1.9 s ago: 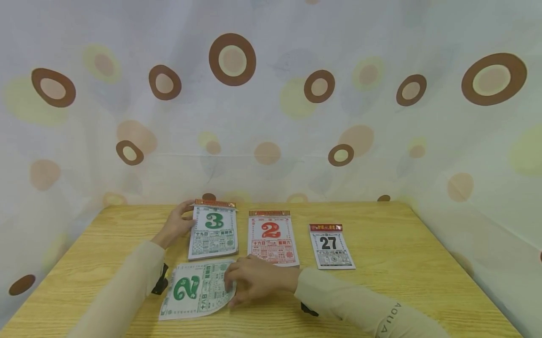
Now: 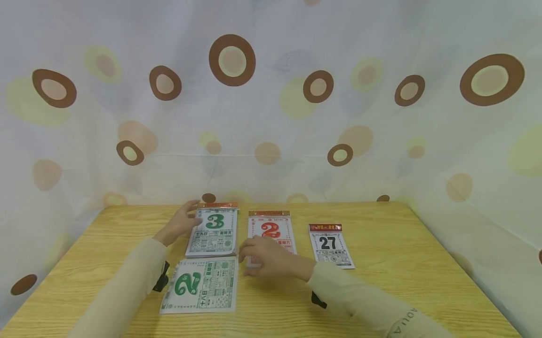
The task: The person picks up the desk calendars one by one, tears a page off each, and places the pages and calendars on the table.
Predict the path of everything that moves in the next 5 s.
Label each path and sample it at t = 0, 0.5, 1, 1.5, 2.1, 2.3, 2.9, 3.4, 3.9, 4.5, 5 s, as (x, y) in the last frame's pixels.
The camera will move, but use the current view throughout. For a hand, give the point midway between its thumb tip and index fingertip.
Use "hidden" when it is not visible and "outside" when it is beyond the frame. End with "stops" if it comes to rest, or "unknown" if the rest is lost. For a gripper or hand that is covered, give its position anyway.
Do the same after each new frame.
left hand: (210, 208) (227, 211) (249, 216) (260, 214) (262, 213) (262, 215) (263, 215) (264, 214) (263, 207) stops
right hand: (250, 264) (268, 242) (283, 225) (290, 214) (290, 214) (289, 215) (288, 215) (289, 214) (292, 210) (294, 203) (295, 200)

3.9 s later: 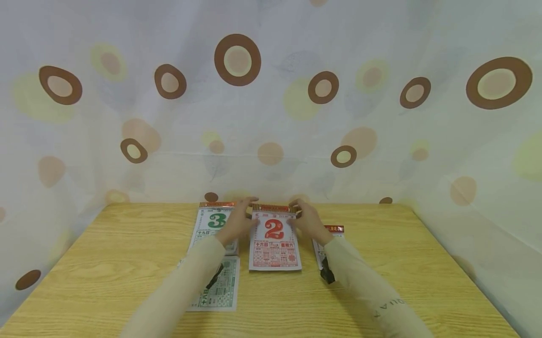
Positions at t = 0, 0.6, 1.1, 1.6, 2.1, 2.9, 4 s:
red tear-off calendar: (274, 238) (275, 237) (275, 236) (276, 232) (275, 225) (276, 220) (277, 219)
calendar page with red 2: (274, 240) (275, 239) (275, 239) (276, 234) (275, 229) (276, 223) (277, 223)
left hand: (266, 208) (267, 206) (267, 206) (269, 202) (269, 195) (269, 189) (268, 187)
right hand: (294, 210) (296, 204) (297, 201) (299, 197) (300, 192) (301, 188) (303, 185)

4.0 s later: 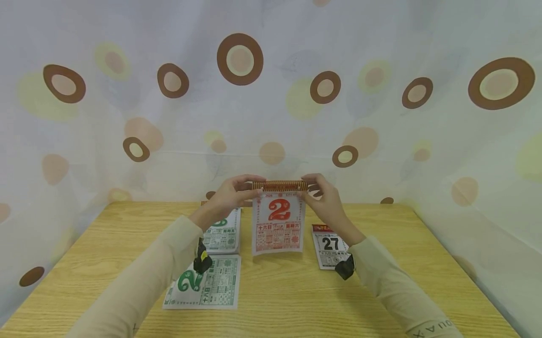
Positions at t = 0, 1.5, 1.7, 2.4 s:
right hand: (305, 185) (281, 228) (277, 234) (273, 238)

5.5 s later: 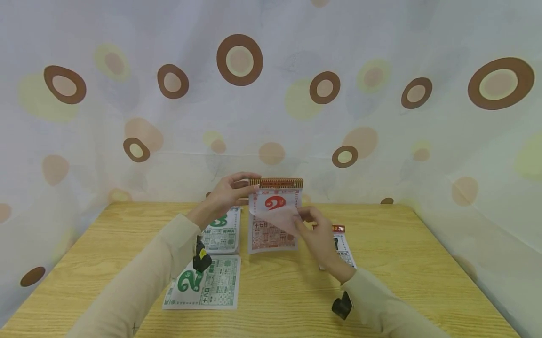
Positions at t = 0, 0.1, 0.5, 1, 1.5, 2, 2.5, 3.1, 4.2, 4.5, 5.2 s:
calendar page with red 2: (278, 210) (279, 210) (286, 209) (291, 209) (291, 209) (292, 209) (293, 208) (293, 208) (298, 209) (299, 206) (307, 206)
right hand: (298, 214) (300, 213) (312, 208) (319, 205) (319, 205) (320, 205) (322, 205) (322, 204) (326, 202) (331, 200) (340, 198)

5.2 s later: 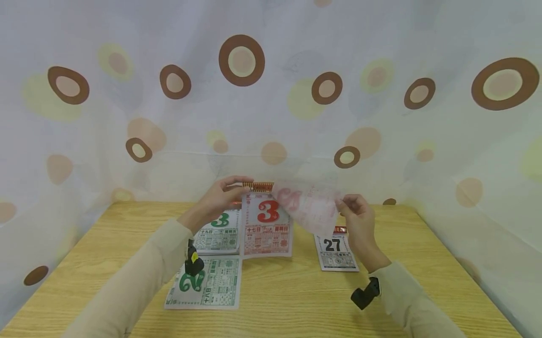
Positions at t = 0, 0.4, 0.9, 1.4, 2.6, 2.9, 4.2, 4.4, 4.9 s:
red tear-off calendar: (268, 220) (267, 220) (268, 222) (266, 221) (263, 225) (264, 226) (263, 229) (257, 228) (257, 224)
calendar page with red 2: (309, 207) (312, 205) (313, 204) (317, 201) (323, 192) (323, 193) (329, 192) (341, 188) (337, 189)
left hand: (259, 184) (257, 183) (258, 185) (255, 185) (255, 188) (256, 188) (254, 190) (249, 189) (248, 185)
right hand: (342, 198) (344, 196) (346, 195) (351, 195) (359, 190) (360, 190) (367, 190) (376, 190) (374, 192)

